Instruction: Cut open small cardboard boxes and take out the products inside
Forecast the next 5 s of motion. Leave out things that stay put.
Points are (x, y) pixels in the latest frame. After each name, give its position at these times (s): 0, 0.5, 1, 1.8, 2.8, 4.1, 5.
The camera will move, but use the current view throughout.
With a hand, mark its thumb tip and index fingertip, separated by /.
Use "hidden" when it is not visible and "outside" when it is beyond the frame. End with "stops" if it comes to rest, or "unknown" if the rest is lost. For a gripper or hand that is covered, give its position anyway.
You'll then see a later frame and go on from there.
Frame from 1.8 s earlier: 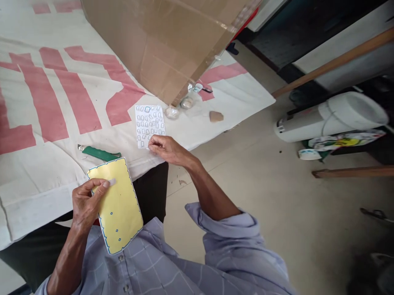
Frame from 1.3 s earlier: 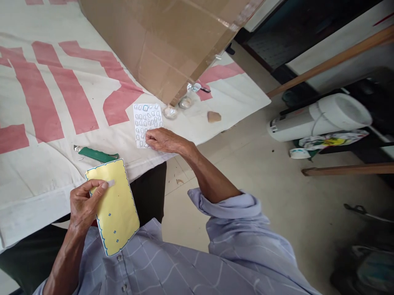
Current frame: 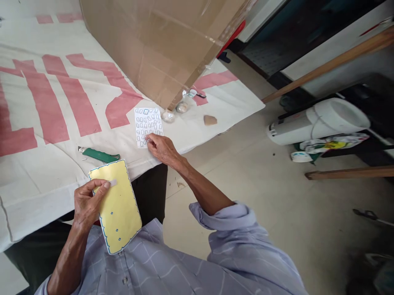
yellow sticker backing sheet: (117, 206) (120, 207) (115, 212) (114, 206) (115, 208) (112, 195) (113, 195)
small blue-bordered white sticker: hidden (119, 181) (118, 184) (116, 188) (116, 190) stops
left hand: (110, 182)/(108, 187) (117, 182)/(115, 186) (118, 188)/(116, 186) (118, 189)/(110, 189) (117, 190)/(115, 194) (116, 197)/(120, 199) (114, 198)/(120, 199)
right hand: (150, 144)/(145, 143) (122, 182)/(123, 186) (117, 191)/(118, 188) (119, 189)/(117, 193) (115, 194)/(115, 197) (116, 197)/(119, 201) (116, 196)/(118, 201)

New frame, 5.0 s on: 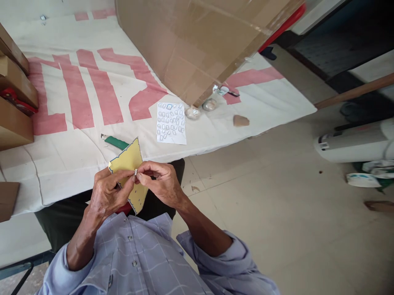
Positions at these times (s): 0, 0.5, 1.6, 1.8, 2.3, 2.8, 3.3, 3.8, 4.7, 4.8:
small blue-bordered white sticker: (136, 172) (136, 172) (135, 172) (134, 171) (137, 168) (156, 151) (170, 138) (151, 164) (151, 161) (162, 151)
left hand: (133, 177)/(138, 179) (130, 176)/(137, 181) (131, 174)/(135, 180) (130, 173)/(133, 178) (124, 166)/(123, 170) (121, 164)/(119, 168) (125, 162)/(122, 166) (129, 163)/(128, 167) (138, 165)/(137, 163) (135, 163)/(134, 162)
right hand: (135, 176)/(136, 181) (136, 176)/(138, 180) (131, 178)/(137, 180) (133, 174)/(138, 177) (141, 168)/(141, 172) (158, 153)/(160, 157) (171, 141)/(174, 143) (155, 166)/(159, 167) (155, 163)/(158, 165) (163, 156)/(166, 156)

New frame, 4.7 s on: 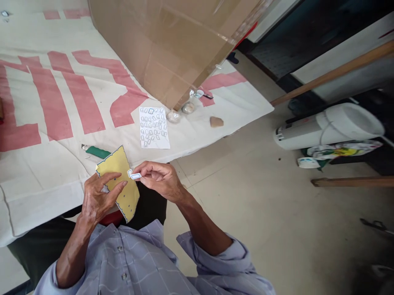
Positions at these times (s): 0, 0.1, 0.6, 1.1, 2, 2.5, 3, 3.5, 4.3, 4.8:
yellow sticker backing sheet: (120, 184) (119, 182) (118, 179) (118, 177) (104, 169) (106, 161) stops
small blue-bordered white sticker: (135, 175) (146, 163) (153, 148) (153, 149) (150, 157) (149, 156) (149, 153) (149, 152) (150, 152) (153, 154)
left hand: (122, 180)/(122, 178) (119, 178)/(119, 177) (116, 176)/(117, 174) (115, 175)/(116, 174) (88, 157)/(86, 145) (138, 138)/(149, 140) (137, 142)/(151, 144) (139, 143)/(150, 146) (139, 142)/(151, 142) (142, 145)/(148, 148)
right hand: (140, 177)/(143, 179) (148, 168)/(151, 168) (157, 152)/(157, 153) (156, 154)/(156, 153) (152, 160)/(156, 161) (153, 159)/(155, 159) (151, 155)/(155, 156) (151, 154)/(154, 156) (152, 155)/(156, 156) (156, 157)/(158, 158)

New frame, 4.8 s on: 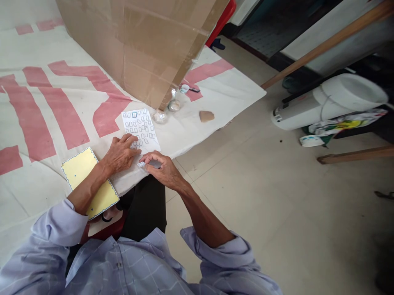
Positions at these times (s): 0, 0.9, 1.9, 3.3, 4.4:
small blue-bordered white sticker: (141, 164) (144, 172) (140, 176) (147, 152) (144, 151)
left hand: (130, 154)/(138, 156) (150, 172)/(141, 176) (147, 173)/(139, 179) (107, 191)/(110, 194) (102, 197)/(103, 196)
right hand: (145, 167)/(147, 168) (142, 170)/(144, 172) (144, 172)/(143, 173) (149, 151)/(150, 153) (147, 149)/(146, 154)

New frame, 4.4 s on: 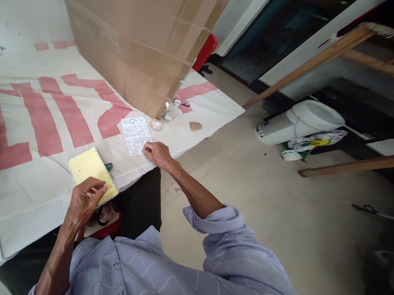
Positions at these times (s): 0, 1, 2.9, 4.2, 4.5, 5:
yellow sticker backing sheet: (91, 174) (91, 188) (90, 176) (128, 168) stops
white paper sheet with small labels: (137, 135) (137, 135) hidden (124, 136) (105, 169) (57, 221)
small blue-bordered white sticker: (143, 151) (140, 160) hidden (134, 163) (115, 204) (59, 277)
left hand: (106, 187)/(106, 188) (94, 213)/(102, 209) (87, 200)/(94, 198) (115, 179)/(123, 172) (76, 192)/(94, 189) (36, 243)/(43, 250)
right hand: (146, 151)/(145, 155) (105, 193)/(111, 193) unknown

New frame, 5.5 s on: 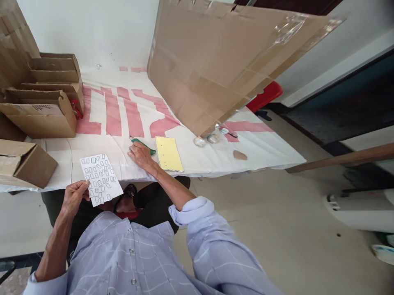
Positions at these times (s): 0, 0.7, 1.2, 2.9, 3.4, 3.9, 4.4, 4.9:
white paper sheet with small labels: (101, 179) (103, 180) (92, 192) hidden hidden hidden hidden hidden
small blue-bordered white sticker: (109, 197) (112, 199) (100, 220) hidden hidden hidden hidden hidden
small white sticker piece: hidden hidden hidden (88, 206) (88, 206) (86, 205) (85, 204) (98, 199)
left hand: (93, 183)/(90, 190) (94, 184)/(93, 192) (79, 196)/(83, 207) unknown
right hand: (130, 152)/(129, 154) (165, 195)/(171, 197) (156, 203)/(161, 204) (102, 193)/(105, 199) (91, 207)/(90, 201) (83, 207)/(82, 210) (79, 204)/(83, 212) (88, 207)/(96, 211)

